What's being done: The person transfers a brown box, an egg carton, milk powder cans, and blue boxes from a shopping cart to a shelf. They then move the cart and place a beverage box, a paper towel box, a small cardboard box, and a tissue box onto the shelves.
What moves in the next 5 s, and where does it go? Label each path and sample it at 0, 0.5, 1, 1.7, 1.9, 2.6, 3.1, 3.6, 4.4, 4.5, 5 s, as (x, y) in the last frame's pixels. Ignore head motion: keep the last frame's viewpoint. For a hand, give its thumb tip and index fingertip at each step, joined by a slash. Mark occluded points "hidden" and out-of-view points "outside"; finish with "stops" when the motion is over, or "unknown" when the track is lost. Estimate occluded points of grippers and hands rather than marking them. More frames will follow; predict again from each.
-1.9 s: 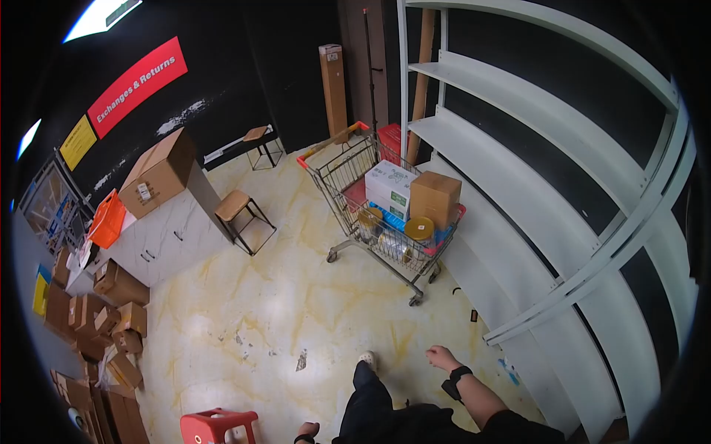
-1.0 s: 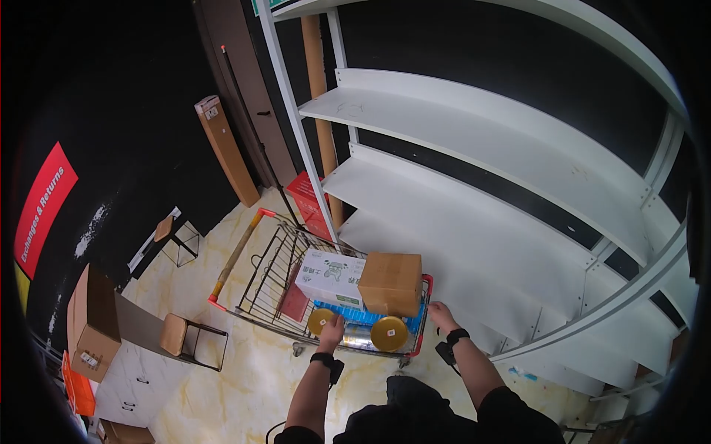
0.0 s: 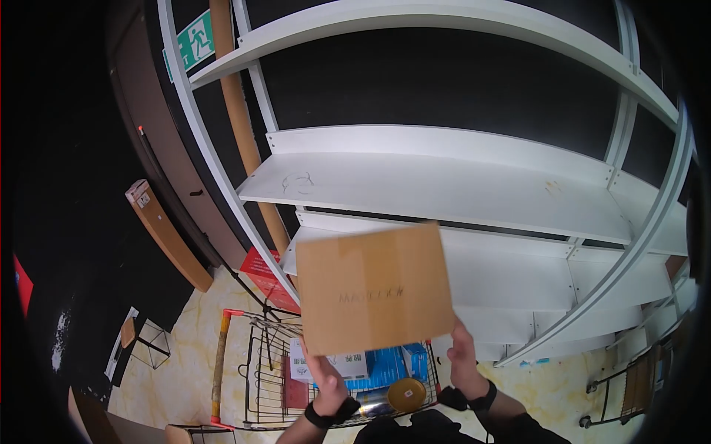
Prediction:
brown cardboard box: (374, 289) (427, 154) (440, 156) (464, 184) (465, 188) (337, 164) (324, 160) stops
left hand: (331, 378)/(306, 333) (390, 185)/(366, 154) (405, 206)/(387, 179) (393, 176)/(395, 170) (388, 179)/(392, 170) (341, 425)/(334, 416) (346, 428)/(340, 429) (329, 400)/(321, 394) (312, 372)/(302, 376) (309, 370)/(303, 377) (296, 387)/(303, 394)
right hand: (448, 344)/(442, 308) (459, 191)/(487, 158) (473, 204)/(494, 181) (538, 195)/(517, 184) (499, 233)/(509, 196) (360, 189)/(380, 155) (355, 261)/(350, 237) (404, 382)/(409, 380) (408, 382)/(413, 379) (408, 380)/(413, 377) (367, 385)/(375, 376)

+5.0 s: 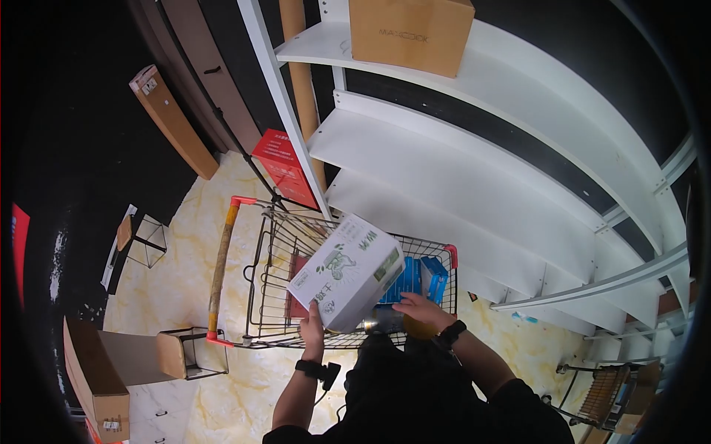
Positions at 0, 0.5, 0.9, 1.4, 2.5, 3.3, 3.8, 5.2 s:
brown cardboard box: (409, 31) (409, 31) (409, 31) (409, 31) (409, 31) (409, 31) (409, 31) (427, 13)
white egg carton with green print: (347, 273) (371, 260) (392, 230) (393, 245) (447, 248) (469, 298) (557, 211) (604, 123)
left hand: (313, 300)/(318, 307) (341, 316)/(356, 305) (381, 288)/(405, 290) (397, 286)/(417, 293) (399, 327)/(406, 338) (400, 288)/(411, 269) (480, 245)/(475, 195) (472, 68)/(422, 29)
right hand: (395, 306)/(402, 294) (383, 327)/(413, 283) (414, 306)/(444, 266) (420, 296)/(437, 270) (513, 272)/(510, 248) (550, 296)/(561, 276) (606, 320)/(618, 282) (621, 174)/(637, 177)

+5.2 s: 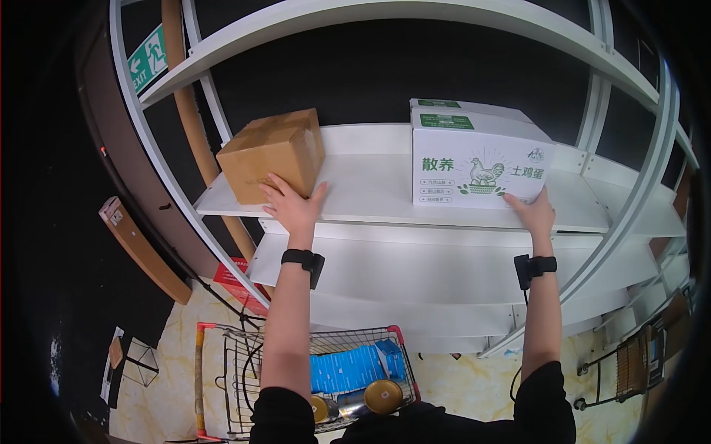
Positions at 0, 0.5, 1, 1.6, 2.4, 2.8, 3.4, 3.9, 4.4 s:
milk powder can with gold lid: (382, 396) (382, 396) (382, 396) (380, 396) (374, 385) (349, 379) (382, 371) (472, 295) (468, 271)
left hand: (321, 187)/(269, 175) (310, 194)/(269, 179) (294, 343)/(273, 329) (368, 398)/(360, 395) (359, 405)/(352, 377) (355, 396)/(323, 357) (341, 367)/(347, 343) (357, 417)/(349, 408) (353, 426)/(346, 420)
right hand: (507, 197)/(534, 185) (506, 196)/(535, 189) (487, 258)/(512, 240) (388, 392)/(391, 387) (390, 371)/(396, 373) (380, 375)/(389, 347) (396, 390)/(413, 341) (464, 319)/(507, 290) (457, 293)/(496, 269)

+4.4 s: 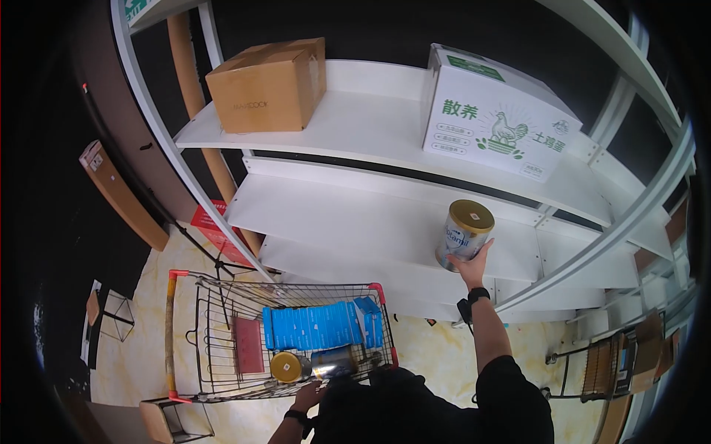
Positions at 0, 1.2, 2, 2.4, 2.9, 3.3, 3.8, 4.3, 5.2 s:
milk powder can with gold lid: (464, 235) (457, 221) stops
milk powder can with gold lid: (288, 366) (287, 364) (288, 359) (276, 352) (330, 362) (361, 343) (362, 303) (361, 343) (506, 279)
left hand: (327, 389)/(320, 382) (287, 358)/(268, 348) (296, 361)/(269, 347) (276, 357)/(247, 335) (288, 388)/(293, 320) (318, 338)/(326, 290) (348, 331)/(348, 307) (312, 335)/(345, 333) (325, 386)/(317, 383)
right hand: (450, 257)/(493, 239) (444, 310)/(457, 289) (430, 364)/(444, 343) (395, 335)/(401, 318) (372, 349)/(356, 340) (401, 365)/(376, 340) (394, 352)/(412, 308) (388, 370)/(381, 329) (490, 295)/(514, 286)

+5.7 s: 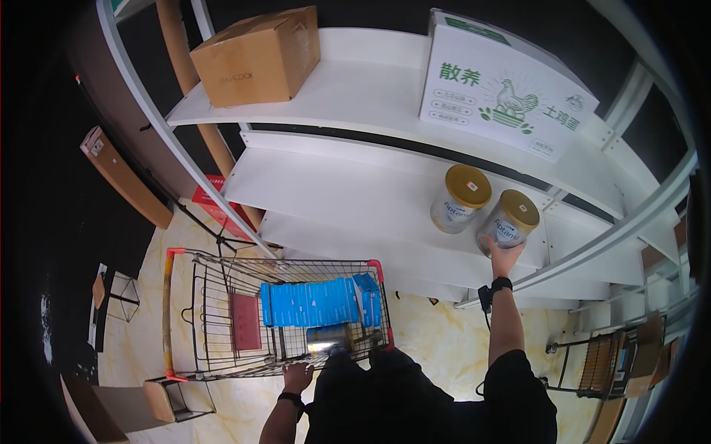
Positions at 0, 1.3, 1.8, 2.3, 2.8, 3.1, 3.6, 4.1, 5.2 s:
milk powder can with gold lid: (329, 340) (328, 337) (327, 337) (326, 335) (326, 340) (335, 339) (334, 329) (340, 296) (511, 212)
left hand: (311, 367)/(308, 367) (336, 346)/(330, 332) (348, 340)/(350, 332) (347, 337)/(342, 322) (345, 345)/(341, 328) (327, 340)/(322, 324) (318, 346)/(318, 330) (329, 329)/(311, 292) (330, 363)/(322, 352)
right hand: (490, 238)/(525, 235) (444, 302)/(460, 283) (435, 388)/(440, 380) (419, 405)/(421, 404) (418, 408)/(421, 407) (419, 404)/(422, 402) (410, 369)/(413, 366) (340, 341)/(377, 294) (498, 235)/(532, 212)

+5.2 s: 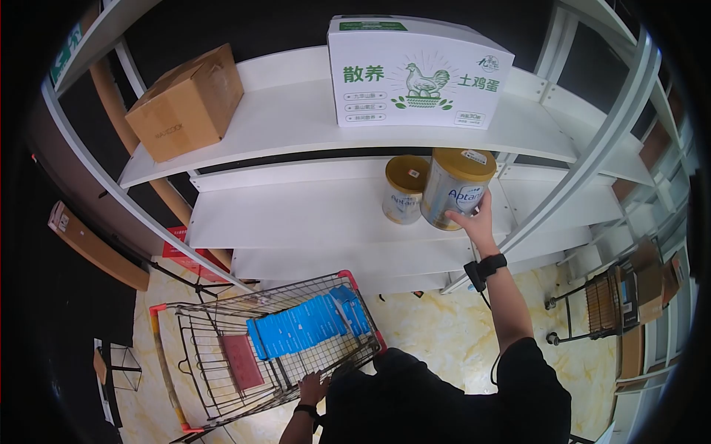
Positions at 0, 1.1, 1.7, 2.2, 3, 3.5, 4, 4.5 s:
milk powder can with gold lid: (457, 189) (447, 164) (445, 157) stops
left hand: (330, 379)/(320, 370) (328, 380)/(321, 375) (315, 384)/(308, 380) (294, 393)/(286, 392) (293, 407)/(294, 398) (264, 351)/(260, 346) (261, 344)/(249, 337) (263, 344)/(252, 339)
right hand: (449, 214)/(478, 182) (438, 176)/(464, 151) (390, 305)/(390, 280) (363, 352)/(366, 330) (355, 363)/(368, 356) (340, 320)/(356, 311) (343, 317)/(359, 307) (339, 307)/(348, 304)

